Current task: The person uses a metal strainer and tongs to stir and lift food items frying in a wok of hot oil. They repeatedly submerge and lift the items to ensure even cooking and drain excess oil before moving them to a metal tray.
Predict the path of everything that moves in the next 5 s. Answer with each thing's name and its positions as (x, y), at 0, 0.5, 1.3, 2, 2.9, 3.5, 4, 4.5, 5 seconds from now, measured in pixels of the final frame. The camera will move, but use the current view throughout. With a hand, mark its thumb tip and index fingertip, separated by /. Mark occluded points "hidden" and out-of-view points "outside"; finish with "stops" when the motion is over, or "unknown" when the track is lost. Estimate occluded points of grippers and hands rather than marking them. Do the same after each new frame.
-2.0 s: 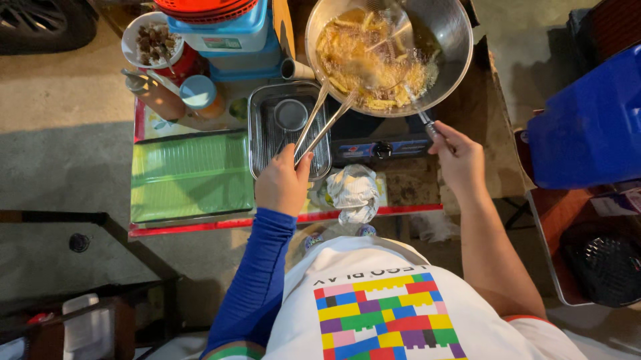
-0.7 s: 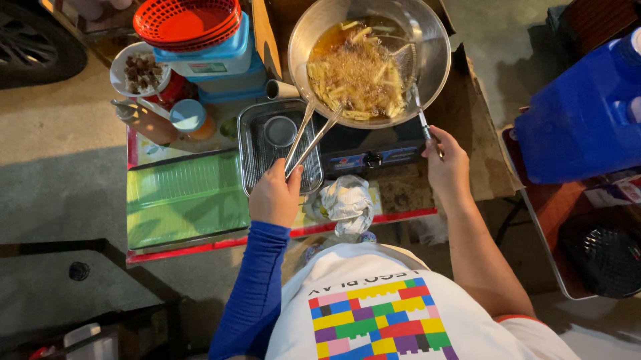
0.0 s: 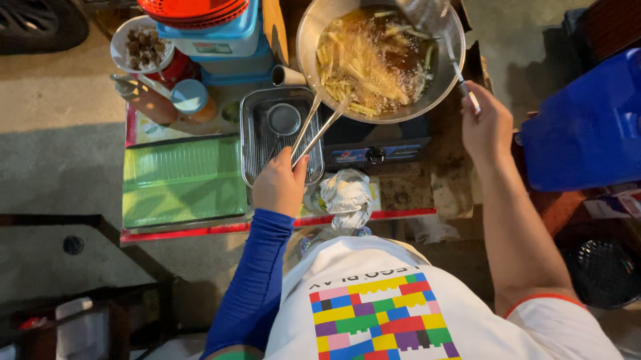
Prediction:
metal tongs: (316, 125) (298, 118) (288, 111) (296, 95) (341, 90) (323, 91) (317, 90) (312, 94) (290, 125)
wire mesh strainer with long handle: (444, 40) (394, 63) (358, 93) (441, 60) (403, 87) (449, 62) (393, 66) (384, 81) (365, 89)
batch of french fries: (368, 62) (345, 68) (341, 72) (351, 78) (372, 76) (357, 76) (343, 76) (337, 85) (328, 84)
left hand: (305, 157)/(291, 158) (301, 138)/(284, 142) (284, 132)/(267, 142) (297, 110)/(297, 116) (347, 102)/(343, 107) (314, 105)/(315, 107) (314, 99)/(314, 102) (317, 107)/(309, 112) (291, 141)/(274, 149)
right hand: (466, 100)/(469, 85) (435, 112)/(428, 104) (424, 150)/(418, 133) (464, 118)/(464, 100) (423, 150)/(424, 130) (464, 105)/(465, 88) (436, 114)/(430, 102) (435, 136)/(427, 119) (421, 148)/(416, 133)

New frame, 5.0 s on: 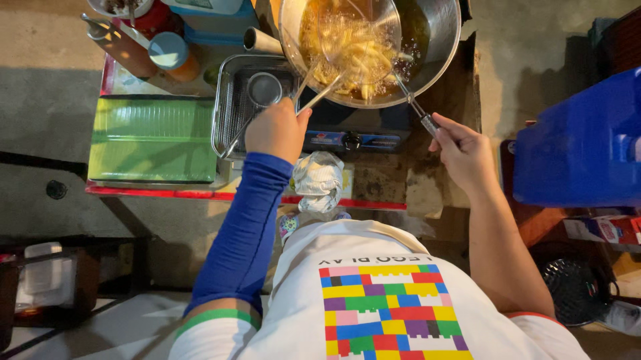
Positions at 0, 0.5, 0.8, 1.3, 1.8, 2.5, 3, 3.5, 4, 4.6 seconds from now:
metal tongs: (309, 93) (313, 103) (313, 106) (310, 107) (311, 111) (315, 107) (312, 96) (325, 98) (331, 99) (328, 104)
wire mesh strainer with long handle: (391, 65) (396, 64) (411, 57) (414, 36) (404, 58) (414, 54) (409, 55) (398, 77) (482, 59) (430, 69)
batch of french fries: (353, 55) (359, 50) (354, 54) (348, 54) (349, 53) (356, 51) (371, 52) (382, 53) (389, 52) (379, 49)
left hand: (309, 111)/(289, 117) (308, 125)/(292, 131) (311, 130)/(295, 132) (307, 133)/(292, 138) (309, 136)/(295, 138) (311, 134)/(294, 139) (305, 125)/(288, 126) (315, 128)/(298, 124) (320, 129)/(302, 127) (317, 131)/(299, 133)
right hand: (439, 133)/(436, 117) (433, 129)/(430, 113) (447, 127)/(447, 110) (451, 126)/(452, 108) (443, 128)/(442, 107) (440, 124)/(439, 109) (445, 141)/(445, 122) (434, 153)/(435, 135) (490, 134)/(497, 117) (445, 138)/(446, 122)

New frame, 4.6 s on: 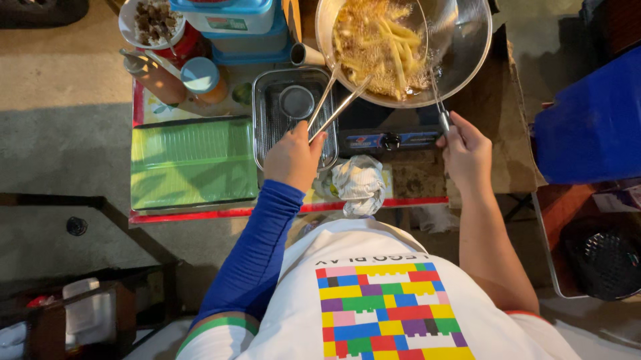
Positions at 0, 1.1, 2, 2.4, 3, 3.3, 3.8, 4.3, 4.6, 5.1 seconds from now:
metal tongs: (332, 106) (319, 102) (306, 118) (297, 110) (321, 101) (344, 98) (359, 102) (357, 99) stops
wire mesh strainer with long handle: (431, 62) (401, 65) (398, 19) (402, 52) (443, 46) (458, 42) (494, 37) (463, 49) (495, 35) (446, 48)
batch of french fries: (378, 48) (360, 45) (349, 51) (361, 59) (413, 60) (415, 52) (416, 49) (404, 46) (408, 44) (392, 40)
left hand: (323, 134)/(306, 137) (314, 135)/(297, 139) (305, 146)/(290, 148) (294, 143)/(282, 141) (309, 127)/(300, 123) (329, 124)/(320, 125) (344, 129)/(328, 129) (343, 127)/(325, 127) stops
right hand: (451, 129)/(451, 114) (440, 127)/(439, 109) (441, 60)/(436, 47) (459, 76)/(452, 56) (491, 120)/(486, 100) (506, 127)/(496, 104) (510, 105)/(518, 87) (497, 120)/(502, 100) (503, 106)/(511, 87) (470, 123)/(473, 105)

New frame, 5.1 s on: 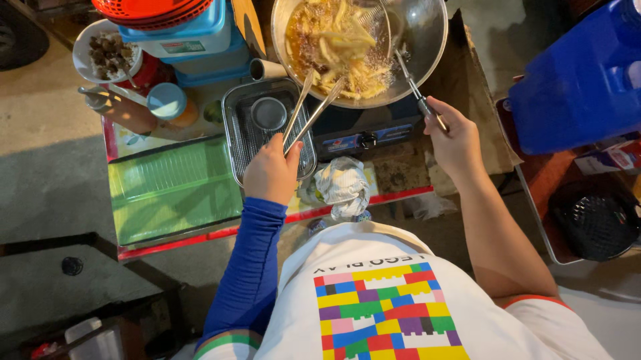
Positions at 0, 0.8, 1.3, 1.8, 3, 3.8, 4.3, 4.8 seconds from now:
metal tongs: (309, 112) (293, 127) (294, 134) (299, 133) (307, 130) (312, 122) (301, 108) (284, 117)
wire mesh strainer with long handle: (392, 48) (401, 18) (377, 56) (378, 62) (393, 68) (395, 64) (417, 65) (374, 79)
batch of french fries: (339, 48) (346, 51) (332, 73) (329, 73) (329, 68) (338, 61) (353, 63) (341, 60)
left hand: (300, 142)/(283, 147) (298, 154)/(284, 161) (297, 160)/(283, 168) (302, 159)/(287, 166) (307, 156)/(292, 163) (308, 151)/(291, 156) (295, 138)/(280, 142) (279, 149)/(264, 154)
right hand: (428, 118)/(428, 100) (440, 71)/(441, 60) (434, 114)/(433, 101) (447, 143)/(446, 126) (453, 152)/(455, 135) (450, 153)/(454, 133) (475, 144)/(476, 124) (446, 139)/(441, 121)

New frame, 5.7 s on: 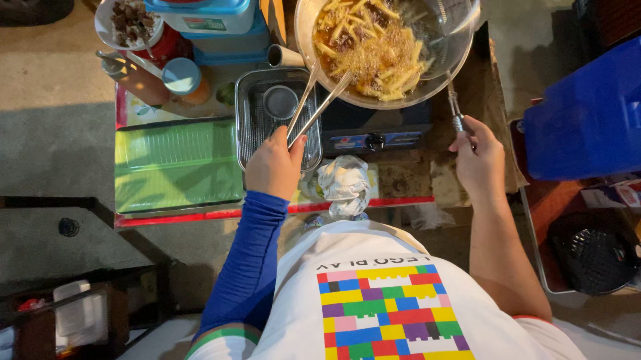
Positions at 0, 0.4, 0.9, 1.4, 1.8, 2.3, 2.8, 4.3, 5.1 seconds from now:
metal tongs: (311, 108) (314, 105) (310, 110) (310, 110) (312, 109) (313, 109) (312, 110) (290, 124) (295, 125)
wire mesh strainer with long handle: (448, 62) (400, 52) (441, 26) (402, 61) (390, 54) (373, 68) (436, 40) (341, 68) (400, 18)
batch of french fries: (371, 48) (361, 50) (363, 54) (354, 55) (358, 59) (361, 55) (362, 54) (318, 62) (334, 62)
left hand: (303, 136)/(287, 142) (306, 136)/(289, 140) (303, 139)/(287, 146) (303, 140)/(287, 146) (303, 139)/(287, 145) (303, 139)/(287, 147) (304, 141)/(288, 147) (288, 153)/(273, 158) (295, 151)/(279, 156)
right hand: (460, 134)/(464, 118) (428, 130)/(430, 109) (463, 99)/(465, 78) (429, 124)/(429, 110) (429, 134)/(429, 113) (416, 142)/(415, 124) (463, 113)/(466, 95) (389, 127)/(384, 107) (452, 86)/(449, 68)

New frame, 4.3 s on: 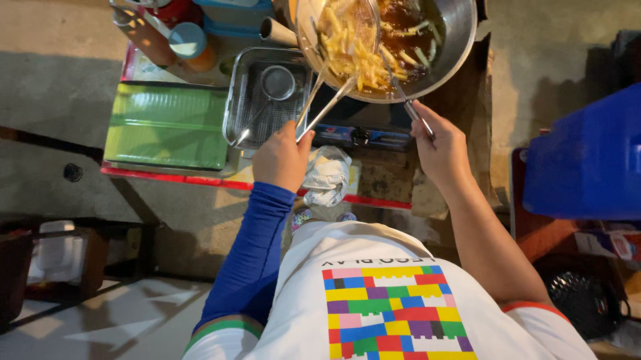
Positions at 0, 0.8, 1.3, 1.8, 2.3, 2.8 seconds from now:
metal tongs: (319, 103) (322, 106) (325, 107) (343, 95) (369, 97) (376, 106)
wire mesh strainer with long handle: (381, 55) (448, 16) (435, 44) (429, 59) (441, 86) (434, 95)
batch of french fries: (359, 45) (371, 49) (376, 50) (391, 63) (424, 50) (421, 62)
left hand: (311, 132)/(295, 135) (317, 131)/(300, 134) (314, 133)/(298, 139) (331, 119)/(315, 121) (370, 110)/(346, 106) (368, 127)/(351, 106)
right hand: (417, 124)/(416, 102) (486, 93)/(487, 75) (462, 85)/(464, 70) (485, 137)/(485, 118) (444, 171)/(444, 151) (438, 180)/(445, 155)

